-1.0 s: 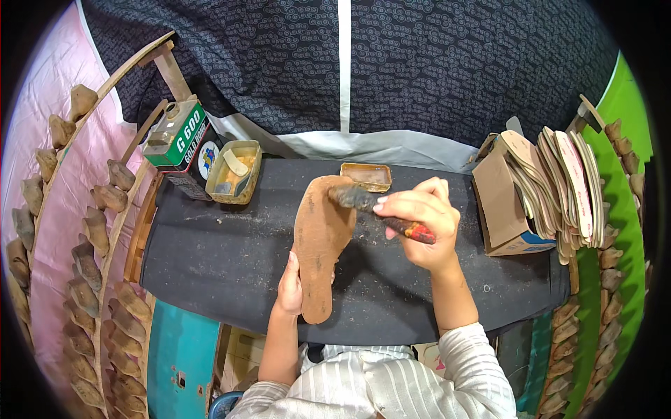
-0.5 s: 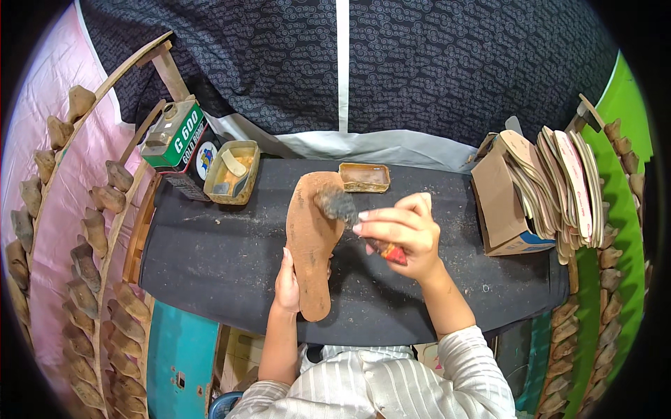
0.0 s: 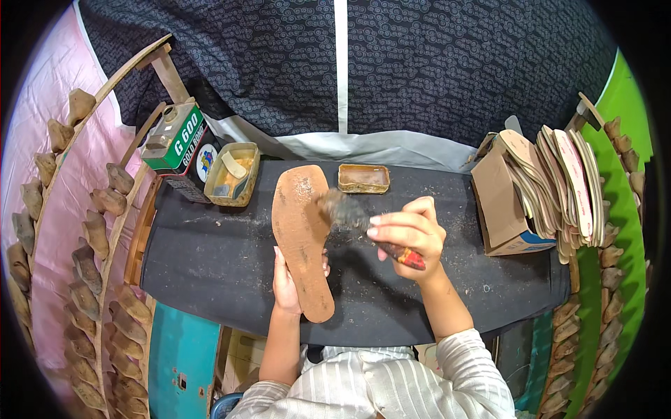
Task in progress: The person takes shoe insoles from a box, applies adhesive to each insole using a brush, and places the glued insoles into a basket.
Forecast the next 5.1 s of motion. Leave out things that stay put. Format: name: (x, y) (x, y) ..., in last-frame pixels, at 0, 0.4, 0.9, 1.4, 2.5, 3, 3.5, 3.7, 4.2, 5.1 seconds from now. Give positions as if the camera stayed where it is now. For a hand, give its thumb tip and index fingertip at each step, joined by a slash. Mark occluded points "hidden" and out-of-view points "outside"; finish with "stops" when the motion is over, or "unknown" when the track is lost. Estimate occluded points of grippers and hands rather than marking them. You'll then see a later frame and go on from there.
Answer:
brown shoe insole: (300, 239) (290, 238) (288, 237) (276, 239) (305, 238) (312, 243) (318, 247) (320, 254) (317, 306) outside
red-handled glue brush: (371, 229) (345, 268) (325, 275) (373, 256) (382, 189) (382, 187) (382, 187) (382, 187) (382, 187) hidden
left hand: (273, 247)/(312, 237) (261, 248)/(296, 232) (262, 249)/(293, 233) (250, 249)/(283, 232) (277, 245)/(312, 233) unknown
right hand: (368, 252)/(369, 233) (348, 289)/(344, 272) (341, 291)/(326, 283) (390, 259)/(375, 257) (379, 201)/(380, 190) (375, 207)/(378, 198) (349, 231)/(348, 213) (343, 230)/(340, 215) (330, 277)/(320, 265) outside

